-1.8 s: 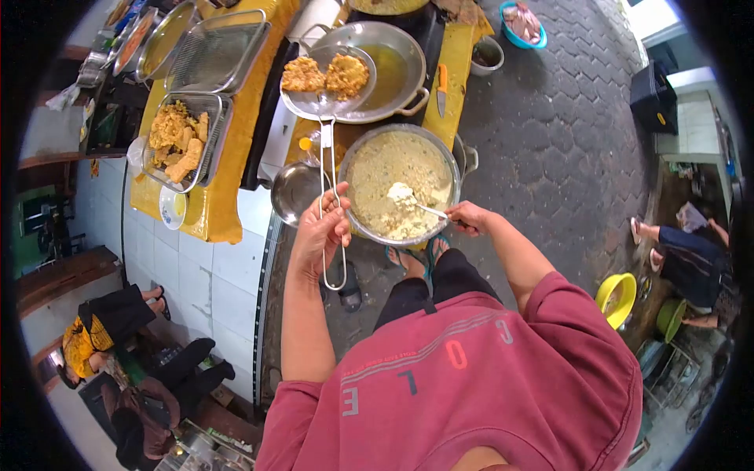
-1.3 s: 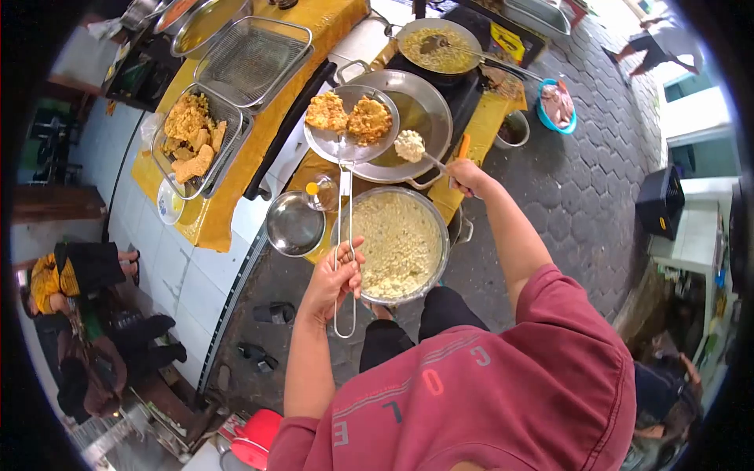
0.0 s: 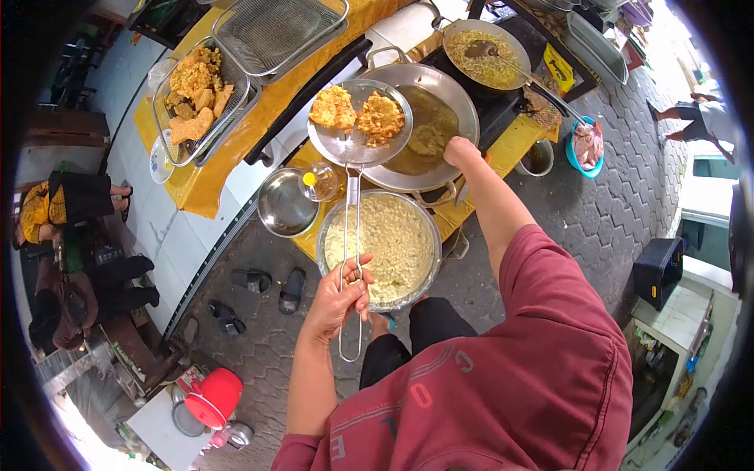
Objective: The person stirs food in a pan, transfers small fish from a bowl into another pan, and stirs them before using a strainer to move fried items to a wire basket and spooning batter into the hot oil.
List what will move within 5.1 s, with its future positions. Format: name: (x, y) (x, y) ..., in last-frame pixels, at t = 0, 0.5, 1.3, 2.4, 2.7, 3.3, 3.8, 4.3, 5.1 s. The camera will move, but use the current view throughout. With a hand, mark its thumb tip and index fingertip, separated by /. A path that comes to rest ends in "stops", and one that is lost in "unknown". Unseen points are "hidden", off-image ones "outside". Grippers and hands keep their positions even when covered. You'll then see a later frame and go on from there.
long-handled wire mesh strainer: (357, 150) (357, 154) (324, 152) (154, 99) (162, 95) (125, 73) (258, 44) hidden hidden
small metal batter ladle: (439, 145) (447, 134) (473, 169) (428, 177) (436, 173) (443, 172) (444, 192) (408, 271) (402, 296)
golden corn fritter: (332, 110) (332, 114) (237, 136) (144, 108) hidden hidden hidden hidden hidden
darker golden corn fritter: (381, 119) (381, 123) (350, 114) (193, 77) (193, 77) (193, 77) (193, 77) hidden hidden
left hand: (368, 284)/(369, 259) (369, 290)/(369, 263) (281, 354)/(295, 316) (179, 208)/(170, 199) (182, 205)/(166, 186) (159, 173)/(138, 162) (205, 114)/(228, 105) (154, 201)/(186, 167) (378, 410)/(372, 401)
right hand: (455, 152)/(455, 154) (463, 146)/(464, 145) (480, 200)/(475, 188) (433, 216)/(434, 199) (441, 211)/(441, 195) (448, 207)/(447, 192) (450, 234)/(448, 218) (429, 290)/(424, 274) (427, 311)/(422, 300)

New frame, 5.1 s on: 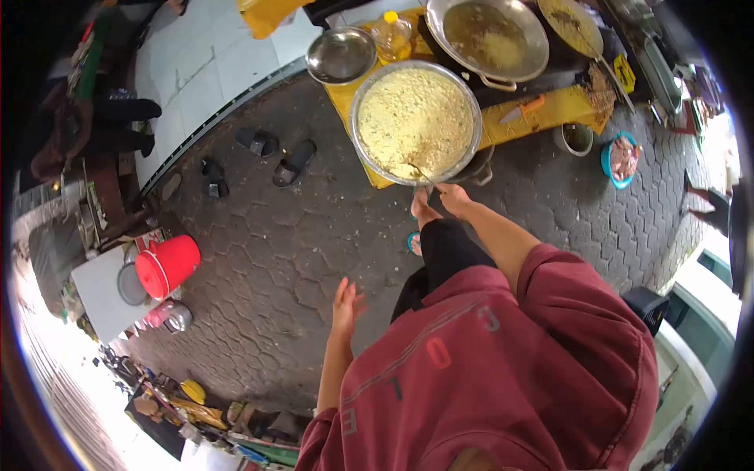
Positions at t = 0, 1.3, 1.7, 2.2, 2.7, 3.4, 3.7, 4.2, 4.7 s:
small metal batter ladle: (422, 175) (432, 150) (521, 57) (529, 33) (522, 32) (526, 17) (532, 23) (472, 74) (441, 165)
left hand: (352, 289)/(346, 280) (368, 340)/(359, 329) (383, 313)/(372, 304) (483, 267)/(465, 253) (495, 268)/(477, 256) (502, 271)/(483, 259) (498, 269)/(481, 256) (466, 288)/(449, 276) (458, 335)/(440, 325)
right hand: (442, 200)/(440, 190) (460, 171)/(447, 163) (545, 81)/(531, 73) (541, 55)/(536, 43) (543, 48)/(535, 49) (542, 27)/(539, 28) (546, 31)/(545, 36) (505, 96)/(493, 88) (467, 178)/(461, 167)

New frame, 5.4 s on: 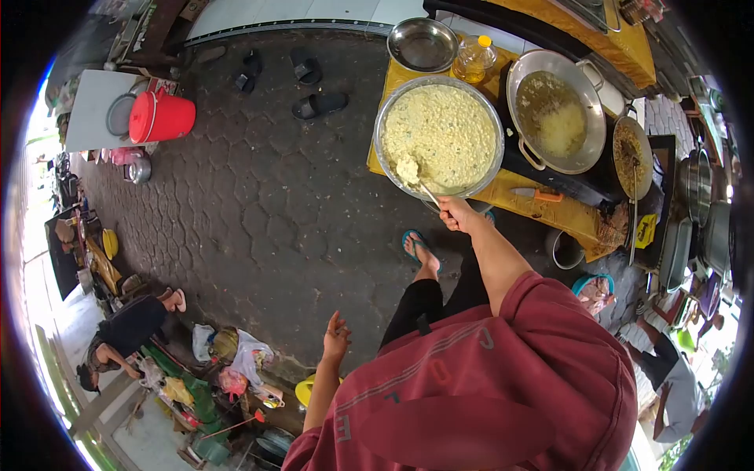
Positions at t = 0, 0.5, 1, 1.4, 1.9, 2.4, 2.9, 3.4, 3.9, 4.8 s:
small metal batter ladle: (422, 186) (422, 187) (486, 148) (579, 104) (582, 103) (577, 106) (584, 103) (544, 110) (422, 156) (428, 185)
left hand: (345, 330)/(338, 312) (390, 323)/(380, 303) (396, 306)/(387, 286) (430, 298)/(421, 278) (442, 303)/(432, 282) (448, 301)/(439, 279) (444, 303)/(434, 282) (415, 300)/(407, 279) (367, 338)/(357, 319) (371, 334)/(363, 315)
right hand: (441, 206)/(436, 198) (441, 202)/(437, 193) (521, 177)/(504, 169) (589, 132)/(583, 120) (592, 126)/(587, 114) (589, 128)/(583, 118) (595, 128)/(591, 117) (563, 144)/(555, 134) (448, 183)/(438, 164) (449, 196)/(439, 193)

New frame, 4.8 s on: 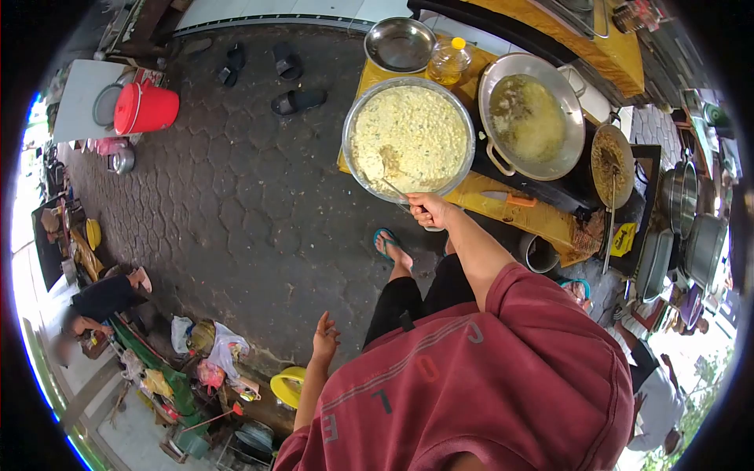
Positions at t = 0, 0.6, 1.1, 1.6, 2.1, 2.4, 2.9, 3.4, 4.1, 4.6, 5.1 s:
small metal batter ladle: (391, 187) (520, 131) (521, 106) (535, 109) (525, 109) (532, 101) (489, 117) (396, 170) (388, 192) (447, 164) (514, 139)
left hand: (334, 332)/(327, 313) (367, 307)/(360, 286) (396, 311)/(387, 290) (407, 302)/(397, 281) (405, 313)/(396, 292) (406, 309)/(398, 288) (378, 297)/(372, 276) (321, 324)/(315, 305) (322, 316)/(318, 295) (338, 305)/(334, 283) (356, 297)/(353, 275)
right hand: (412, 199)/(403, 196) (550, 163)/(538, 153) (527, 131)/(529, 118) (557, 133)/(552, 120) (549, 132)/(537, 123) (557, 125)/(548, 113) (514, 151)/(508, 141) (414, 194)/(409, 179) (405, 204)/(400, 203) (481, 191)/(468, 182) (520, 163)/(522, 153)

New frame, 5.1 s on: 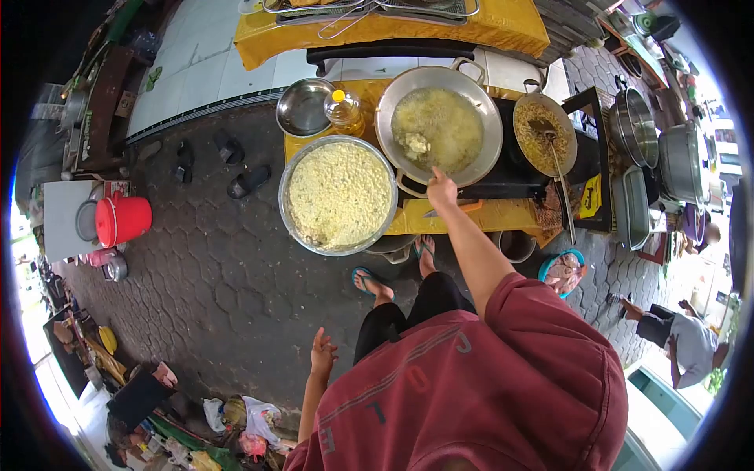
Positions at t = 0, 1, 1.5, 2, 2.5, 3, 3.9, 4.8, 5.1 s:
small metal batter ladle: (426, 158) (434, 165) (446, 168) (404, 150) (345, 224) (348, 250) stops
long metal spatula: (557, 168) (557, 168) (557, 168) (557, 168) (557, 168) (557, 168) (551, 171) (569, 185) (588, 167)
left hand: (329, 347)/(322, 329) (333, 346)/(326, 327) (334, 346)/(327, 327) (331, 355)/(325, 337) (323, 373)/(314, 356) (321, 352)/(315, 337) (414, 310)/(410, 292) (388, 313)/(384, 296) (379, 323)/(376, 308)
right hand: (434, 181)/(435, 170) (446, 179)/(445, 177) (453, 179)/(453, 178) (425, 193)/(424, 173) (361, 253)/(356, 235) (458, 258)/(456, 245) (566, 224)/(568, 215) (588, 226)/(585, 215) (602, 209)/(604, 192)

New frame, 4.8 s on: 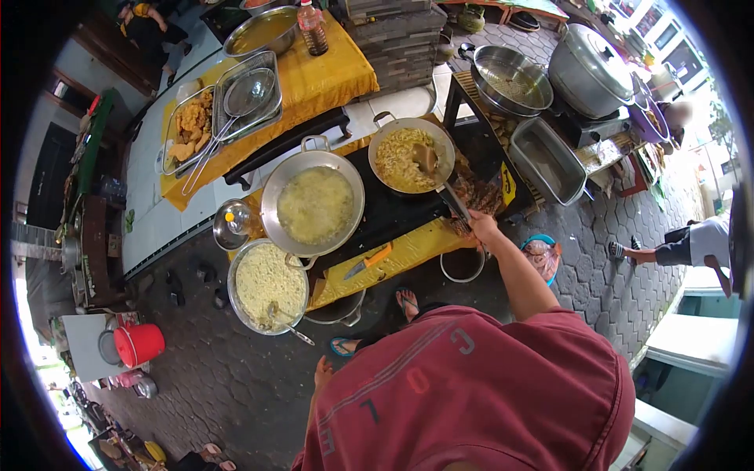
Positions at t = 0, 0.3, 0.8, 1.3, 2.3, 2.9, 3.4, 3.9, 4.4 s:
long metal spatula: (447, 188) (458, 160) (445, 150) (451, 178) (428, 178) (449, 153) (428, 176) (433, 152) (452, 162)
left hand: (328, 368)/(322, 355) (334, 379)/(329, 367) (339, 384)/(329, 372) (341, 385)/(333, 373) (339, 384)/(331, 371) (339, 386)/(330, 372) (344, 386)/(335, 372) (336, 382)/(327, 369) (338, 383)/(330, 371)
right hand: (470, 218)/(466, 209) (477, 192)/(475, 174) (458, 179)/(458, 177) (482, 186)/(481, 186) (454, 203)/(451, 195) (461, 181)/(460, 168) (471, 194)/(456, 180) (468, 175)/(465, 171) (484, 194)/(475, 175)

